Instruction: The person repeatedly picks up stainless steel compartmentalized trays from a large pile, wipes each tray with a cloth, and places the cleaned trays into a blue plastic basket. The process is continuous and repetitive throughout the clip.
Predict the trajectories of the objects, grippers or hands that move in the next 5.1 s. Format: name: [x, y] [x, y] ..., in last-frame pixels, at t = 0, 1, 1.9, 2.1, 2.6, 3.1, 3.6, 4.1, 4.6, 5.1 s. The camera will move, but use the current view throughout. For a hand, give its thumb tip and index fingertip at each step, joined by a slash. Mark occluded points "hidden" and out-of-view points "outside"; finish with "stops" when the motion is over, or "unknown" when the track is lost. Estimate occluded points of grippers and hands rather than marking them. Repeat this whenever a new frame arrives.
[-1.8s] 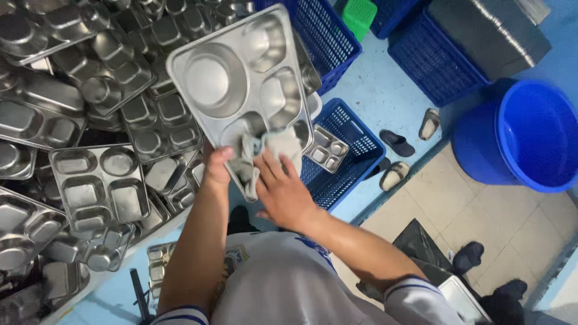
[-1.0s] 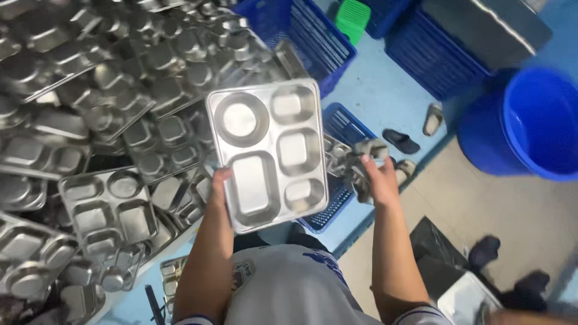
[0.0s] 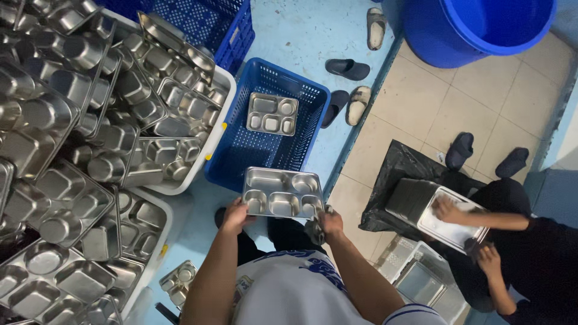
grey wiping cloth: [316, 228] [245, 194] [69, 197] [78, 198] [136, 200] [58, 134] [180, 129] [193, 160] [145, 220] [154, 248]
steel compartment tray: [282, 193] [276, 127] stops
steel compartment tray: outside outside outside outside outside outside [136, 211] [187, 195] [183, 215] [178, 208]
left hand: [249, 203]/[248, 195] [221, 193]/[221, 178] outside outside outside outside [63, 245]/[76, 220] [143, 223]/[139, 202] [130, 247]/[118, 211] [121, 232]/[116, 203]
right hand: [320, 213]/[319, 210] [253, 191]/[244, 176] [79, 179]/[68, 183] [89, 179]/[83, 181] [142, 188]/[140, 191] [59, 130]/[49, 133] [172, 150]/[169, 139] [184, 199]/[185, 153] [151, 255]/[126, 235] [179, 243]/[146, 223]

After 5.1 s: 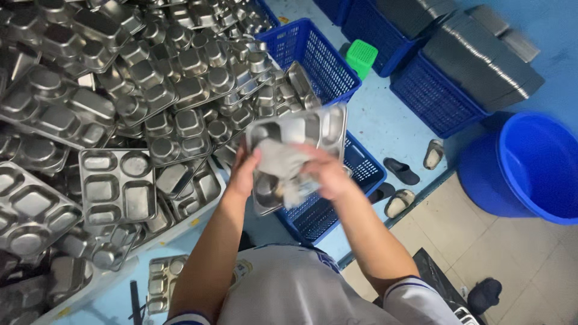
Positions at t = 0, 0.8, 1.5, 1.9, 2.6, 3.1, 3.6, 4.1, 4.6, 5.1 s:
grey wiping cloth: [285, 167] [323, 141] [370, 161] [372, 133] [322, 148] [412, 96] [387, 176] [366, 198] [341, 218] [398, 234]
steel compartment tray: [296, 158] [268, 124] [318, 135] [306, 153] [327, 90] [332, 142] [322, 155] [348, 181] [303, 177] [329, 219]
left hand: [257, 151]/[255, 135] [216, 156]/[216, 129] [237, 144]/[262, 132] [255, 151]/[266, 157] [262, 149]/[272, 148] [279, 174]/[272, 161] [294, 157]/[298, 150] [329, 193]/[329, 172] [316, 203]/[292, 194] [311, 200]/[310, 188]
right hand: [306, 171]/[291, 148] [322, 164]/[313, 143] [369, 157]/[358, 143] [379, 138]/[367, 137] [301, 182]/[290, 161] [431, 113]/[404, 106] [376, 182]/[385, 171] [369, 209]/[373, 193] [349, 202]/[344, 201] [389, 219]/[387, 216]

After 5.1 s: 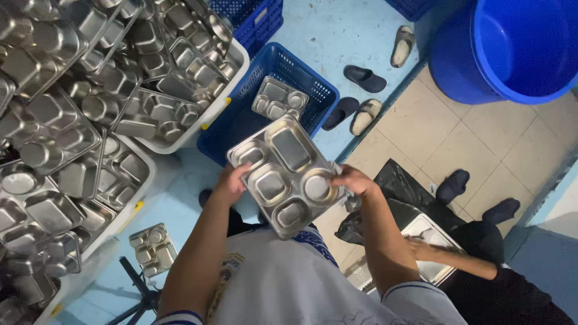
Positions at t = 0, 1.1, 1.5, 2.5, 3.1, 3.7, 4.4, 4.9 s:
grey wiping cloth: [346, 188] [304, 182] [270, 180] [87, 141] [142, 139] [52, 53] [26, 120] [201, 111]
steel compartment tray: [285, 175] [279, 124] stops
steel compartment tray: outside outside outside outside outside outside [14, 106] [95, 150]
left hand: [245, 171]/[243, 157] [278, 181]/[279, 169] [252, 185]/[254, 172] outside outside outside [67, 172]/[85, 167] [73, 197]/[99, 190]
right hand: [333, 175]/[334, 168] [311, 174]/[302, 175] [281, 161]/[272, 166] [87, 115]/[82, 120] [142, 122]/[143, 127] [61, 80]/[63, 63] [2, 152]/outside [164, 39]/[173, 41]

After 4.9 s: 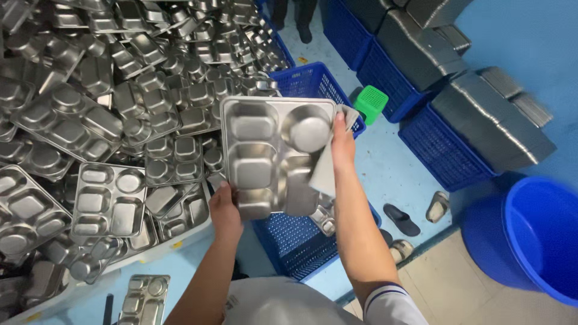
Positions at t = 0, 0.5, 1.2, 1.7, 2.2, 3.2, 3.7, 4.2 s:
grey wiping cloth: [329, 162] [334, 207] [313, 196] [266, 214] [315, 188] [271, 208] [324, 201] [290, 221]
steel compartment tray: [278, 158] [266, 153] [237, 183] [236, 170] [243, 167] [256, 177] [242, 166] [255, 150]
left hand: [224, 185]/[237, 188] [200, 173]/[235, 160] [171, 194]/[183, 169] [167, 198]/[176, 169] [170, 197]/[180, 171] [189, 197]/[194, 174] [164, 194]/[171, 171] [180, 188]/[188, 161]
right hand: [338, 118]/[330, 121] [354, 181]/[340, 172] [320, 179]/[324, 162] [294, 195]/[287, 183] [329, 188]/[337, 166] [287, 196]/[282, 186] [331, 178]/[340, 180] [303, 200]/[306, 195]

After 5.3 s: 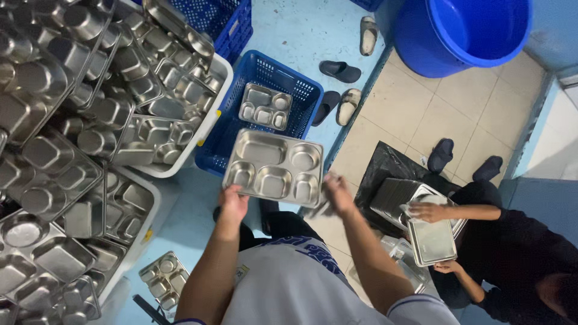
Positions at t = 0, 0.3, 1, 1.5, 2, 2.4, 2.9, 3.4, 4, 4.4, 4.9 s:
grey wiping cloth: [323, 200] [307, 222] [296, 207] [237, 177] [149, 210] [111, 185] [72, 154] [74, 153] [56, 139] outside [5, 110]
steel compartment tray: [274, 168] [275, 189] [267, 123] stops
left hand: [239, 183]/[235, 172] [245, 189]/[245, 189] [252, 183]/[241, 175] [231, 183]/[228, 178] [147, 215]/[147, 203] [42, 232]/[42, 225] [7, 209]/[18, 201] [20, 201]/[20, 193] outside/[14, 190] [9, 223]/[29, 220] [46, 269]/[59, 266]
right hand: [328, 177]/[332, 176] [313, 195]/[310, 197] [293, 185]/[294, 181] [241, 166]/[238, 163] [150, 206]/[151, 211] [101, 172]/[107, 178] [56, 137]/[72, 141] [61, 136]/[69, 143] [53, 143]/[78, 154] outside outside

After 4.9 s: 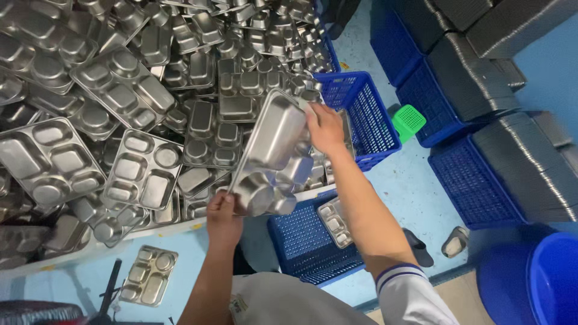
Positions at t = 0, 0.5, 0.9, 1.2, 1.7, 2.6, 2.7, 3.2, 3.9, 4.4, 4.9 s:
grey wiping cloth: [309, 112] [301, 163] [317, 188] [295, 171] [307, 188] [306, 184] [306, 184] [306, 182] [317, 184] [306, 214] [306, 223]
steel compartment tray: [273, 153] [272, 157] [248, 146] [240, 146] [244, 143] [248, 149] [246, 152] [256, 193] [245, 195] [250, 208] [253, 216]
left hand: [231, 195]/[236, 199] [219, 194]/[224, 190] [192, 191]/[204, 178] [194, 189]/[208, 176] [197, 195]/[211, 179] [187, 202]/[208, 178] [180, 198]/[205, 174] [200, 195]/[214, 200] [181, 179]/[199, 174] [199, 180]/[218, 184] [209, 183]/[225, 187]
right hand: [311, 112]/[310, 103] [282, 202]/[282, 196] [328, 187]/[317, 193] [282, 214]/[285, 189] [311, 188]/[305, 180] [322, 184]/[313, 172] [321, 185]/[312, 173] [307, 181]/[307, 167] [318, 174]/[321, 159] [293, 183]/[305, 170] [286, 193]/[302, 175]

